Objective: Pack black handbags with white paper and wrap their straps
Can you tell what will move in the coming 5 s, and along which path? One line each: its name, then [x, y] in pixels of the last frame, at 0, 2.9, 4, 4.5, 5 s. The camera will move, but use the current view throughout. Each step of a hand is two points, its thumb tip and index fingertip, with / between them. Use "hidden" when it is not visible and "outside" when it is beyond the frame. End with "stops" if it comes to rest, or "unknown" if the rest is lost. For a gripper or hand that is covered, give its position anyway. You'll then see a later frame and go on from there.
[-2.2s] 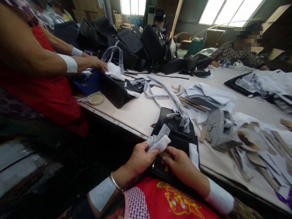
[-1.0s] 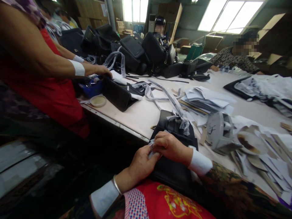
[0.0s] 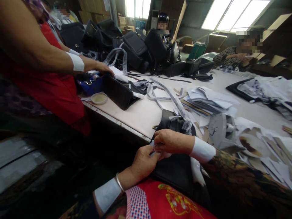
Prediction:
coiled plastic-wrapped strap with white paper band: [155, 147] [163, 144] stops
left hand: [163, 153]/[165, 154] [162, 152]/[159, 147] [159, 154]/[162, 154] [159, 155]/[161, 154] [160, 150]/[162, 151]
right hand: [156, 148]/[157, 150] [234, 150]/[236, 155] [161, 152]/[164, 161] [162, 155]/[165, 164] [163, 156]/[162, 158]

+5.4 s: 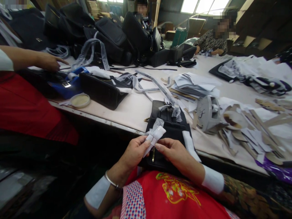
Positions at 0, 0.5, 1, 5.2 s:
coiled plastic-wrapped strap with white paper band: [155, 135] [161, 135] [168, 136] [189, 144]
left hand: [153, 140]/[154, 143] [152, 142]/[155, 145] [155, 141]/[153, 133] [284, 202]/[247, 188]
right hand: [156, 144]/[156, 146] [156, 144]/[155, 145] [184, 153]/[176, 150] outside

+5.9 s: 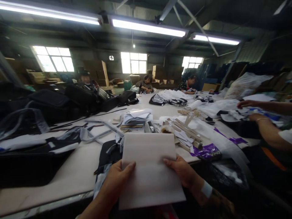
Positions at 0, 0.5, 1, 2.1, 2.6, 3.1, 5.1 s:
coiled plastic-wrapped strap with white paper band: [100, 181] [100, 181] [100, 181] [100, 181] hidden hidden [90, 197]
white packing sheet: [151, 170] [147, 167] [139, 141] [138, 162] [138, 156] [136, 171] [131, 186]
left hand: [136, 162]/[135, 164] [128, 150]/[123, 136] [124, 146]/[122, 148] [148, 215]/[153, 182] unknown
right hand: [164, 161]/[160, 157] [158, 153]/[155, 154] [161, 148]/[152, 144] [152, 162]/[153, 164] [159, 170]/[155, 167] [156, 171]/[149, 158] [113, 178]/[113, 180]

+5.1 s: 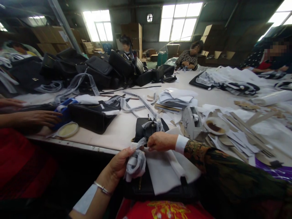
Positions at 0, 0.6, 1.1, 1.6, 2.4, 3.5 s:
coiled plastic-wrapped strap with white paper band: [136, 162] [139, 155] [140, 156] [141, 158] [139, 157] [137, 156]
white packing sheet: [167, 165] [161, 164] [162, 161] [163, 158] [164, 155] [161, 157]
right hand: [150, 151]/[150, 152] [147, 137]/[148, 139] unknown

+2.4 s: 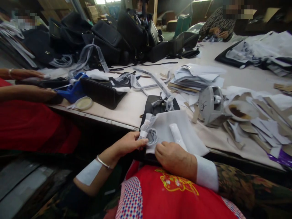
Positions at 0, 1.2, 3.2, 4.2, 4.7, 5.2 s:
white packing sheet: [173, 134] [170, 135] [163, 130] [160, 126] [160, 127] [159, 128]
right hand: [157, 157]/[159, 158] [149, 156]/[151, 159] [141, 151]/[144, 152] [139, 149]/[140, 145] [140, 145]/[141, 147] [139, 152]/[143, 150]

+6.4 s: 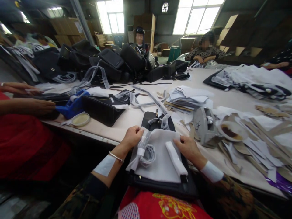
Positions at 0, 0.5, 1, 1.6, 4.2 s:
white packing sheet: [159, 156] [162, 157] [168, 150] [167, 151] [163, 160]
long loose plastic-wrapped strap: [151, 97] [151, 97] [151, 97] [151, 97] [168, 114]
left hand: [144, 130]/[141, 136] [141, 133]/[139, 138] [160, 163]/[165, 150] [186, 201]/[189, 183] unknown
right hand: [175, 140]/[178, 146] [178, 141]/[184, 147] [192, 154]/[192, 162] [191, 169]/[187, 169] [174, 104]/[175, 97]

